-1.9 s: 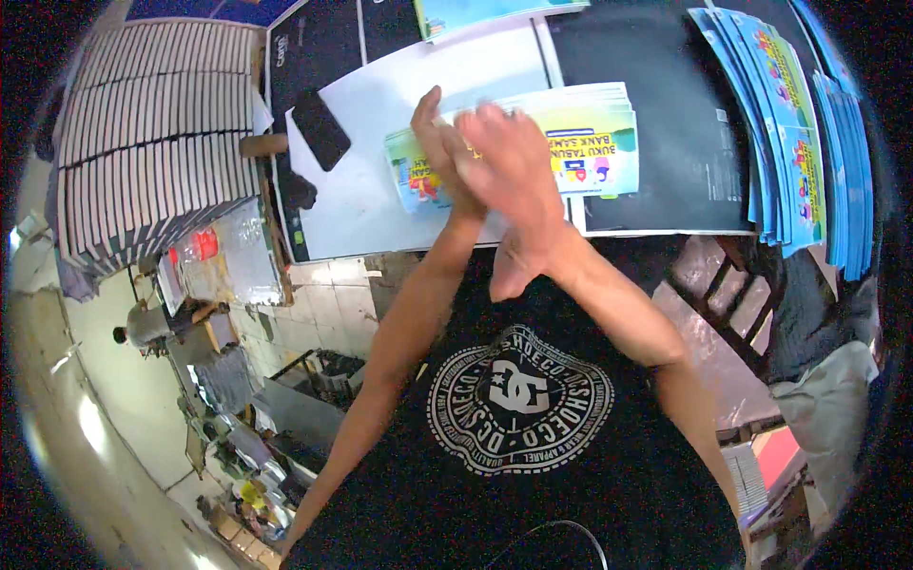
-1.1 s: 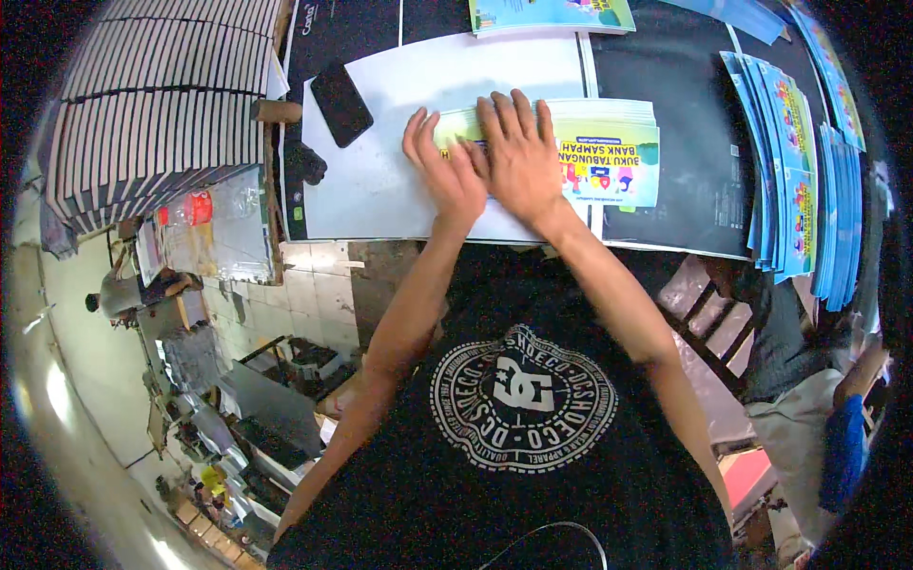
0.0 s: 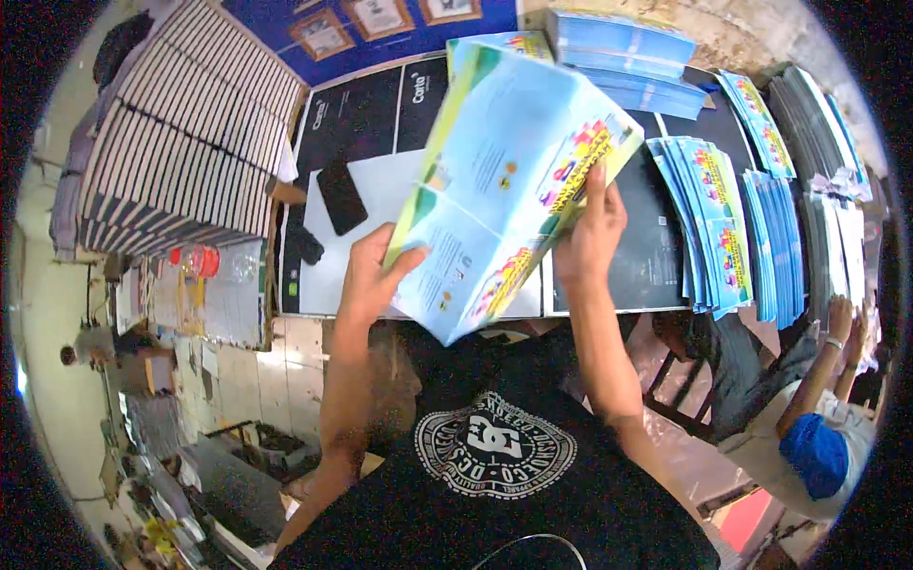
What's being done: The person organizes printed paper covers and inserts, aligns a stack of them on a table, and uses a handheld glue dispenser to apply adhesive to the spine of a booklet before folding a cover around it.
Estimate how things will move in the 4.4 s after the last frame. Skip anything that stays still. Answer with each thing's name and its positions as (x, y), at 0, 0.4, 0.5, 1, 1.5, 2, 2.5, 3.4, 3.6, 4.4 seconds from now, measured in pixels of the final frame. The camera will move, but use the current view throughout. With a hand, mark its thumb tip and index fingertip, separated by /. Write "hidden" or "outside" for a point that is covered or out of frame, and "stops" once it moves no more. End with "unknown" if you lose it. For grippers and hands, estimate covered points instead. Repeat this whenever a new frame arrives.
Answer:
stack of printed blue booklet covers: (506, 192) (489, 197) (479, 189) (458, 234) (511, 275) (507, 280) (505, 262) (497, 261) (497, 255) (494, 232)
left hand: (425, 248)/(421, 237) (414, 238)/(410, 228) (394, 231)/(392, 217) (321, 223)/(356, 199) (436, 264)/(440, 264) (440, 273)/(442, 276) (430, 264)/(425, 265) (428, 273)/(424, 271) (412, 275)/(407, 268) (412, 243)/(400, 231)
right hand: (600, 168)/(577, 160) (582, 179)/(567, 187) (581, 182)/(569, 186) (573, 236)/(568, 225) (581, 257)/(584, 263) (565, 269)/(573, 276) (567, 249)/(579, 246) (527, 209)/(566, 153) (592, 198)/(647, 166) (571, 235)/(577, 228)

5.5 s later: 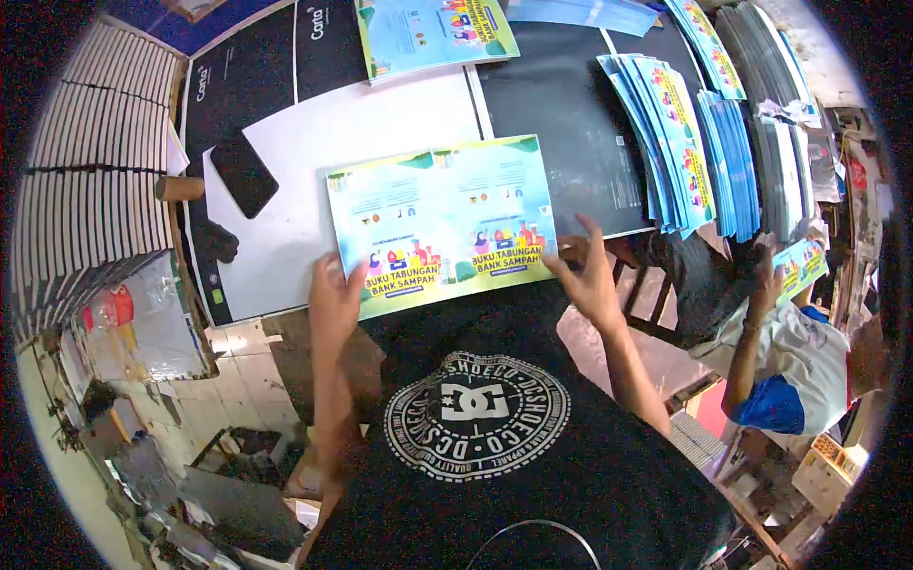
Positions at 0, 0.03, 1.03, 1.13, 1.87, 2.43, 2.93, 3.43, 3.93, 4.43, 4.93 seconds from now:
stack of printed blue booklet covers: (441, 225) (443, 224) (438, 230) (438, 230) (446, 229) (446, 229) (447, 226) (447, 233) (447, 229) (437, 191) (423, 129)
left hand: (363, 263)/(345, 256) (362, 272)/(342, 263) (371, 333)/(350, 310) (356, 331)/(325, 301) (362, 277)/(358, 247) (358, 276)/(360, 249) (353, 264)/(358, 247) (354, 267)/(355, 252) (363, 269)/(352, 257) (366, 229)/(350, 228) (285, 155)/(282, 154)
right hand: (546, 257)/(577, 218) (551, 266)/(583, 224) (562, 250)/(553, 218) (557, 242)/(538, 216) (550, 237)/(533, 212) (549, 235)/(525, 211) (543, 238)/(528, 207) (543, 233)/(529, 208) (539, 229)/(539, 195) (520, 196)/(539, 180) (545, 121)/(552, 93)

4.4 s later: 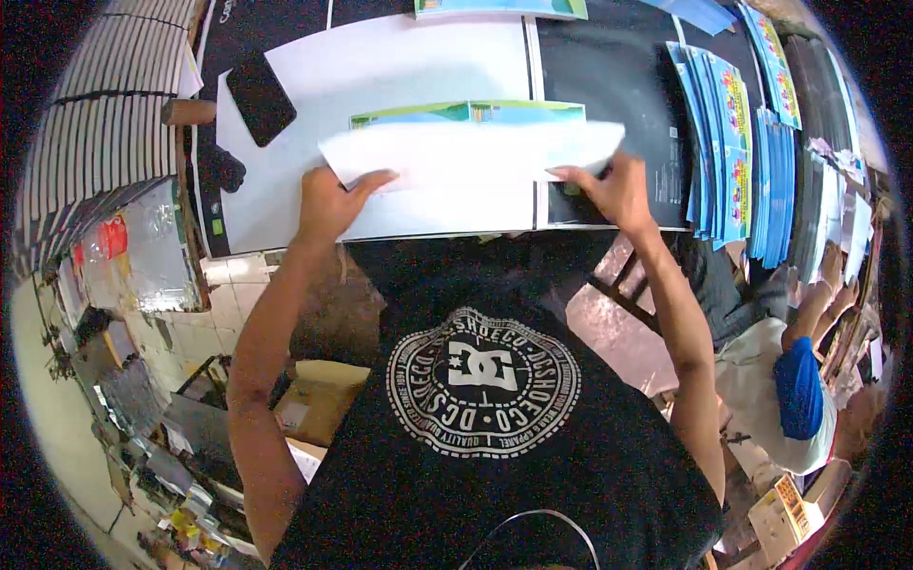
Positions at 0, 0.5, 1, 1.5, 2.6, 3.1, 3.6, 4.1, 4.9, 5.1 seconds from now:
stack of printed blue booklet covers: (471, 150) (472, 81) (485, 103) (482, 137) (471, 194) (471, 196) (471, 199) (474, 207) (478, 171) (482, 166)
left hand: (387, 178)/(369, 174) (306, 87)/(304, 85) (379, 141)/(357, 123) (388, 157)/(379, 145) (387, 285)/(372, 258) (373, 285)/(346, 249) (375, 241)/(367, 210) (375, 235)/(372, 211) (395, 182)/(369, 191) (396, 180)/(372, 186)
right hand: (560, 174)/(583, 161) (618, 106)/(628, 77) (589, 132)/(586, 122) (561, 157)/(565, 146) (563, 283)/(581, 248) (597, 262)/(607, 226) (590, 231)/(574, 200) (591, 221)/(579, 197) (559, 185)/(603, 135) (555, 188)/(633, 122)

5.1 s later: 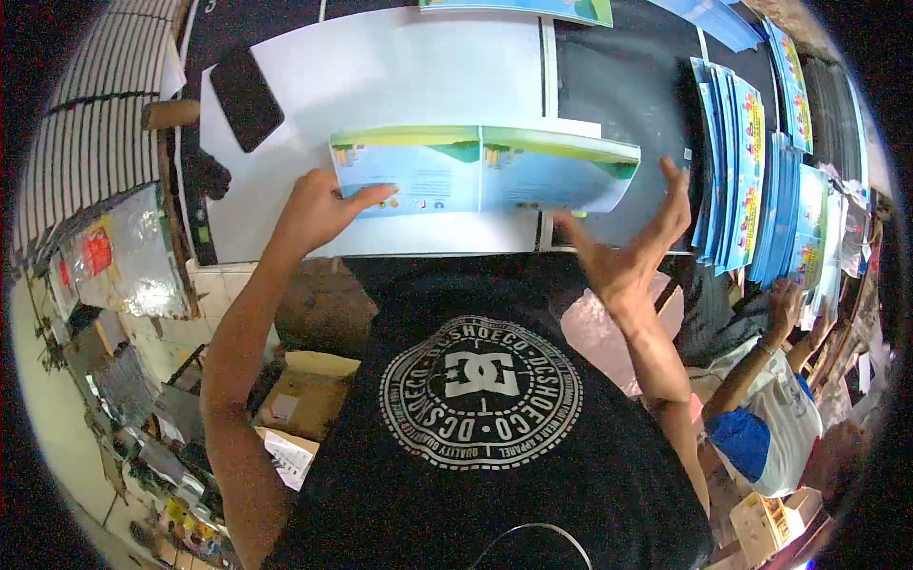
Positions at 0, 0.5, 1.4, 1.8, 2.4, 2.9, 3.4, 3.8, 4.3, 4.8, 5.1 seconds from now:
stack of printed blue booklet covers: (481, 171) (472, 152) (457, 152) (479, 152) (463, 144) stops
brown cylindrical tube tool: (171, 114) (171, 114) (174, 112) (611, 110) (528, 223) (521, 217) (548, 218) (607, 285) (608, 281) (595, 246) (590, 234)
left hand: (388, 191)/(362, 195) (386, 146)/(308, 103) (512, 130)/(498, 93) (502, 125)/(488, 114) (469, 120)/(459, 105) (469, 118)/(458, 98) (469, 127)/(454, 100) (466, 118)/(453, 99) (465, 121)/(451, 97) (463, 116)/(448, 97) (468, 122)/(456, 102)
right hand: (561, 212)/(657, 154) (445, 130)/(460, 80) (162, 124)/(148, 97) (670, 82)/(643, 35) (525, 238)/(542, 233) (518, 260)/(518, 224) (705, 275)/(708, 265) (629, 397)/(644, 368) (648, 387)/(635, 350) (614, 327)/(613, 298) (600, 236)/(606, 239)

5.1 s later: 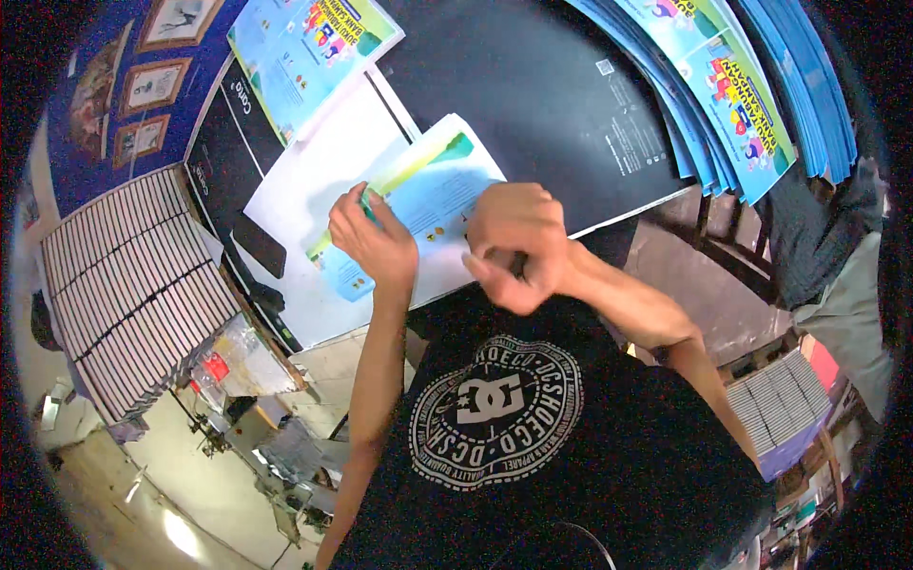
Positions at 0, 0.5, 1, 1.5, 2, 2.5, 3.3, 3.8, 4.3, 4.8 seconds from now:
stack of printed blue booklet covers: (407, 207) (405, 213) (409, 213) (407, 215) (409, 208) (417, 206) (416, 205) (409, 201) (382, 220) (395, 207)
brown cylindrical tube tool: (502, 249) (448, 246) (388, 263) (406, 276) (390, 307) (353, 337) (349, 338) (376, 319) (396, 292) (411, 300)
left hand: (376, 198)/(362, 187) (390, 200)/(360, 181) (388, 218)/(368, 190) (391, 223)/(366, 188) (394, 215)/(367, 172) (398, 203)/(370, 170) (397, 213)/(384, 178) (390, 216)/(381, 183) (379, 215)/(333, 196) (383, 205)/(343, 182)
right hand: (481, 261)/(492, 259) (423, 254)/(432, 249) (363, 234)/(401, 242) (385, 287)/(410, 278) (385, 322)/(388, 316) (351, 355)/(355, 341) (352, 362)/(351, 348) (387, 353)/(381, 336) (394, 313)/(392, 300) (415, 346)/(421, 312)

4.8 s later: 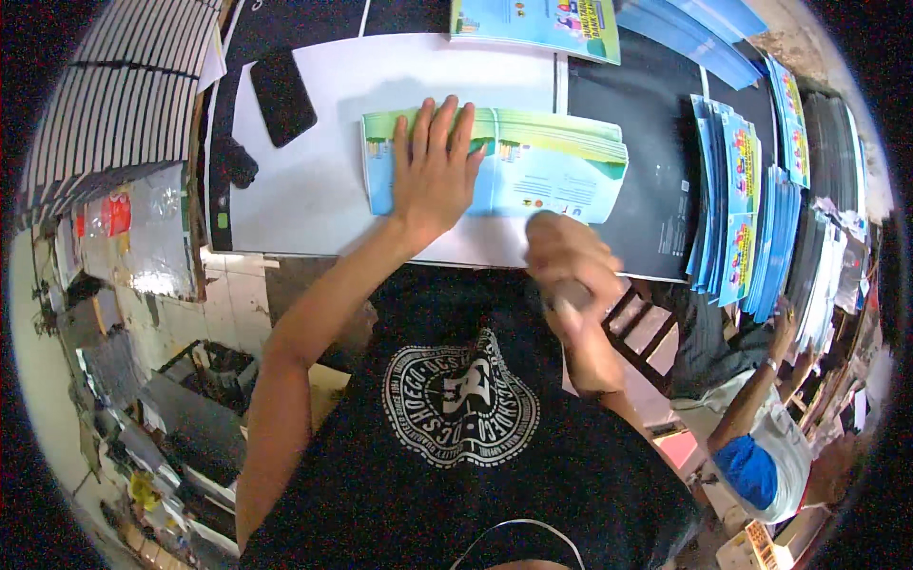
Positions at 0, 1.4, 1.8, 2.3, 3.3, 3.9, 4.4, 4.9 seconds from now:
brown cylindrical tube tool: (556, 256) (552, 268) (599, 243) (613, 235) (618, 245) (600, 275) (497, 296) (622, 229)
left hand: (476, 154)/(469, 108) (505, 151)/(504, 115) (503, 146)/(501, 111) (495, 151)/(493, 116) (498, 148)/(494, 110) (485, 150)/(477, 109) (487, 141)/(479, 106) (486, 132)/(485, 113)
right hand: (546, 301)/(543, 272) (536, 287)/(538, 278) (584, 255)/(585, 240) (611, 222)/(602, 222) (616, 256)/(608, 244) (577, 361)/(591, 339) (704, 305)/(713, 294) (620, 230)/(612, 226)

